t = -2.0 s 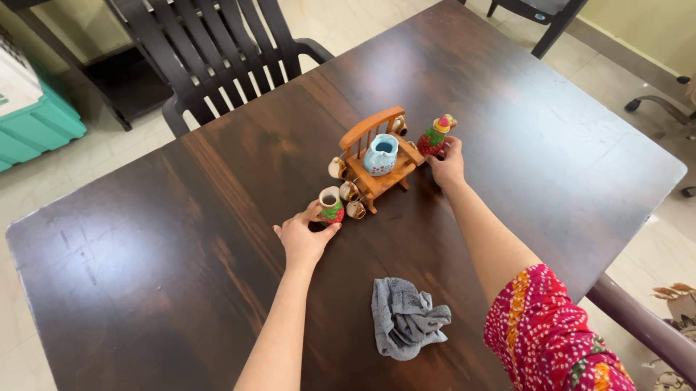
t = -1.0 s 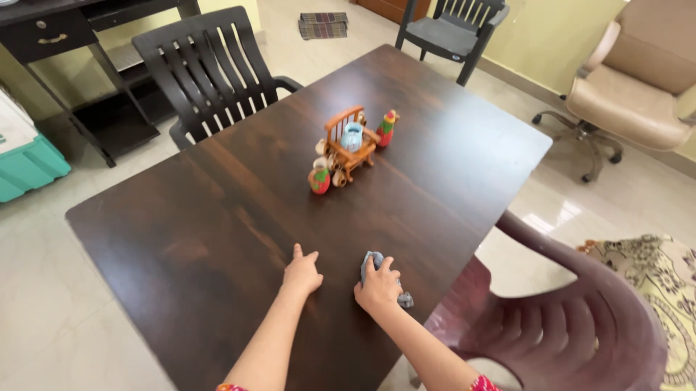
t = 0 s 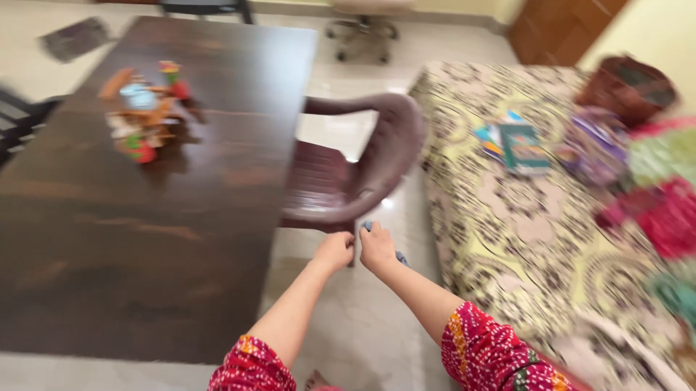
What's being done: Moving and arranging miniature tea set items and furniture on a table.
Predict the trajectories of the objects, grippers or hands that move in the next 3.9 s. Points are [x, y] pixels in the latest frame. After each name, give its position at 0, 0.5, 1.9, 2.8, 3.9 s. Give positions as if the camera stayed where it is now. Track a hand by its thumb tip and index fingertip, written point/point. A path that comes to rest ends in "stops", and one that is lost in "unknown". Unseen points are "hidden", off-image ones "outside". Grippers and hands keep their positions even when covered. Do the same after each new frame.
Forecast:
grey cloth: [383, 244] [496, 350] outside [584, 380] [310, 167]
small red dotted square pot: hidden outside outside outside [254, 158]
left hand: [350, 248]/[353, 239] [483, 345]/[488, 342] outside [636, 370]/[657, 348] [280, 173]/[270, 151]
right hand: [368, 247]/[364, 232] [506, 350]/[506, 339] outside [636, 360]/[650, 360] [293, 129]/[286, 131]

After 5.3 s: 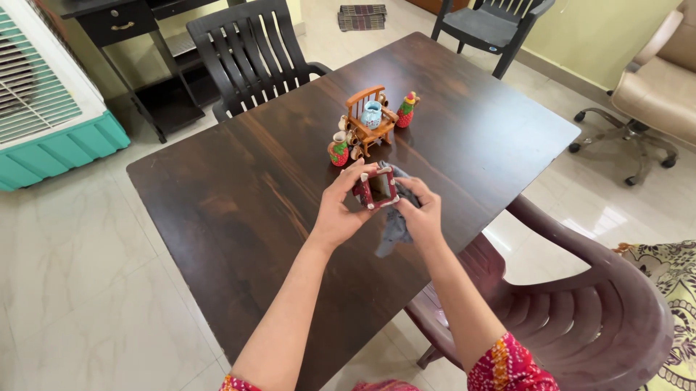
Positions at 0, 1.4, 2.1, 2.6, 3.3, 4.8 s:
grey cloth: [396, 219] [354, 205] [396, 196] [386, 211] [379, 219] [388, 270]
small red dotted square pot: [376, 188] [341, 192] [347, 191] [352, 196] [350, 191] [349, 211]
left hand: [380, 207]/[374, 168] [357, 200]/[327, 153] [354, 201]/[344, 174] [354, 197]/[354, 182] [349, 186]/[357, 187] [372, 235]/[371, 201]
right hand: [401, 202]/[396, 182] [364, 226]/[349, 206] [396, 213]/[388, 195] [385, 210]/[384, 189] [380, 208]/[377, 187] [382, 236]/[370, 225]

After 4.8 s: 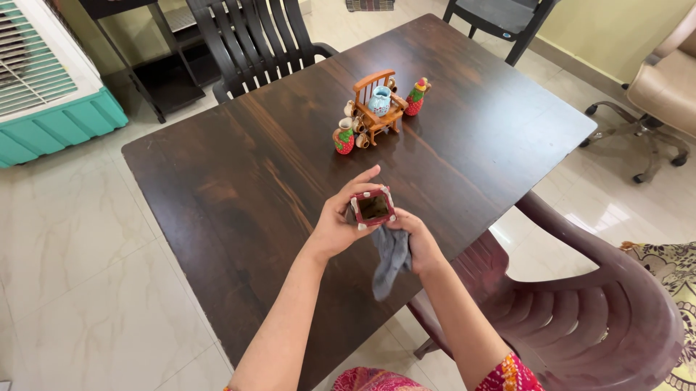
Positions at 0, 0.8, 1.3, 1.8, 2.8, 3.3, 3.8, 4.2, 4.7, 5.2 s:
grey cloth: [390, 258] [374, 276] [367, 265] [367, 265] [367, 265] [367, 265] [371, 250] [389, 274] outside outside
small red dotted square pot: [372, 207] [354, 216] [392, 177] [395, 140] [384, 128] [393, 129] stops
left hand: [380, 225]/[380, 189] [367, 226]/[356, 205] [371, 205]/[353, 188] [353, 228]/[342, 207] [339, 215]/[338, 210] [341, 213]/[341, 208] [355, 229]/[346, 215] [391, 261]/[385, 259] outside outside
right hand: [388, 225]/[377, 213] [366, 250]/[374, 218] [378, 189]/[394, 173] [383, 149]/[399, 140] [375, 138]/[390, 128] [362, 186]/[381, 161] [367, 256]/[376, 220] [393, 273]/[405, 261] outside outside

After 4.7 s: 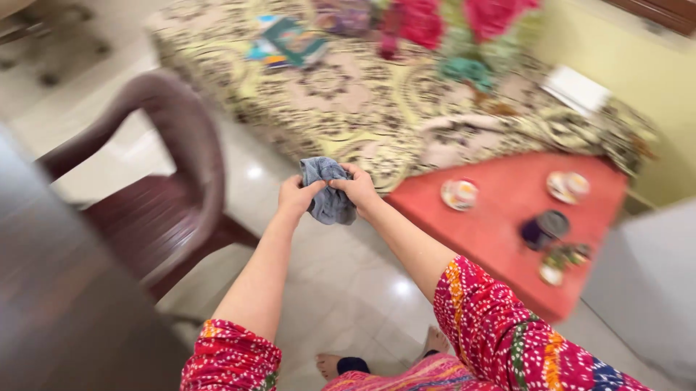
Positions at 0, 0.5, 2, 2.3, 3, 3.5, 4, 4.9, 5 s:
grey cloth: [327, 190] [467, 207] [500, 236] [500, 234] [512, 270] [417, 202] [212, 225] [100, 313] [98, 310]
parrot candle holder: [558, 264] [558, 264] [566, 252] [566, 250] [577, 251] [468, 169] [236, 177] [31, 265] [22, 262]
small metal figurine lamp: [579, 253] [579, 253] hidden hidden [567, 238] [446, 153] [192, 168] [13, 293] [8, 291]
left hand: [323, 182]/[313, 187] [469, 197]/[477, 181] [561, 247]/[567, 244] [563, 243]/[568, 241] [565, 235]/[574, 230] [443, 157]/[448, 141] [196, 174]/[189, 151] [6, 298]/outside [6, 296]/outside
right hand: [331, 183]/[332, 166] [507, 199]/[502, 191] [527, 257]/[551, 267] [530, 260]/[555, 264] [547, 279]/[570, 265] [448, 196]/[458, 170] [257, 205]/[252, 171] [101, 253]/[59, 255] [89, 250]/[48, 260]

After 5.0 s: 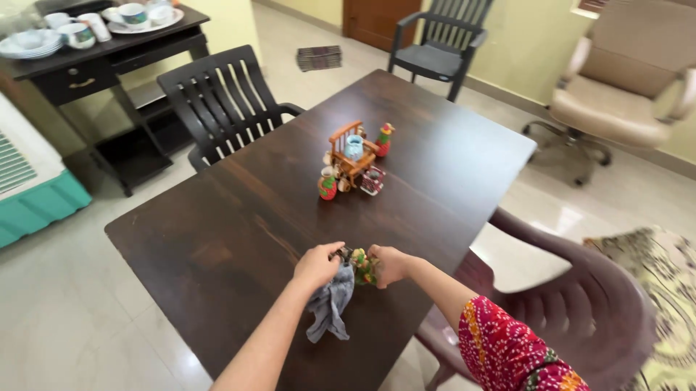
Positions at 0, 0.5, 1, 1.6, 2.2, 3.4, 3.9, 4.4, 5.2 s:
grey cloth: [332, 302] [336, 285] [331, 287] [298, 279] [296, 275] [290, 288] [296, 268] [284, 259] [278, 259]
parrot candle holder: [363, 266] [354, 240] [350, 237] [303, 215] [292, 211] stops
small metal figurine lamp: [343, 254] [337, 243] [332, 244] [294, 235] [296, 235] [291, 231] [288, 224] [282, 219] [282, 219]
left hand: [338, 257]/[342, 242] [335, 248]/[336, 235] [332, 254]/[310, 234] [290, 249]/[274, 228] [288, 243]/[278, 219] [282, 252]/[277, 229] [286, 233]/[282, 234] [273, 229]/[277, 231] [265, 233]/[274, 231]
right hand: [380, 285]/[369, 256] [371, 260]/[352, 239] [364, 252]/[352, 230] [319, 236]/[316, 217] [311, 228]/[306, 216] [298, 234]/[307, 219] [305, 217]/[306, 214] [308, 227]/[307, 224] [274, 259]/[280, 234]

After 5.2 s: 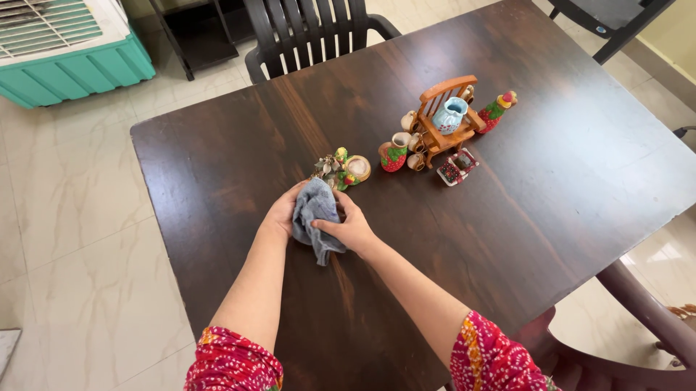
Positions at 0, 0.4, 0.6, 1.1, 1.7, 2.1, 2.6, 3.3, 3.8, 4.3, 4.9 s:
grey cloth: [318, 219] [370, 209] [384, 205] [380, 210] [366, 205] [364, 201] [372, 200] [350, 155] [317, 170] [334, 130] [348, 139]
left hand: [307, 180]/[318, 179] [316, 180]/[318, 176] [333, 187]/[320, 168] [328, 185]/[318, 176] [334, 199]/[318, 174] [335, 199]/[321, 175] [331, 197]/[318, 174] [325, 196]/[314, 174] [324, 195]/[312, 177] [318, 199]/[301, 176] [320, 199]/[297, 171]
right hand: [313, 224]/[326, 189] [378, 210]/[380, 200] [392, 208]/[402, 195] [389, 212]/[397, 200] [361, 215]/[377, 189] [363, 207]/[369, 189] [372, 199]/[379, 188] [349, 169]/[353, 138] [322, 189]/[315, 159] [331, 126]/[329, 110] [343, 138]/[341, 137]

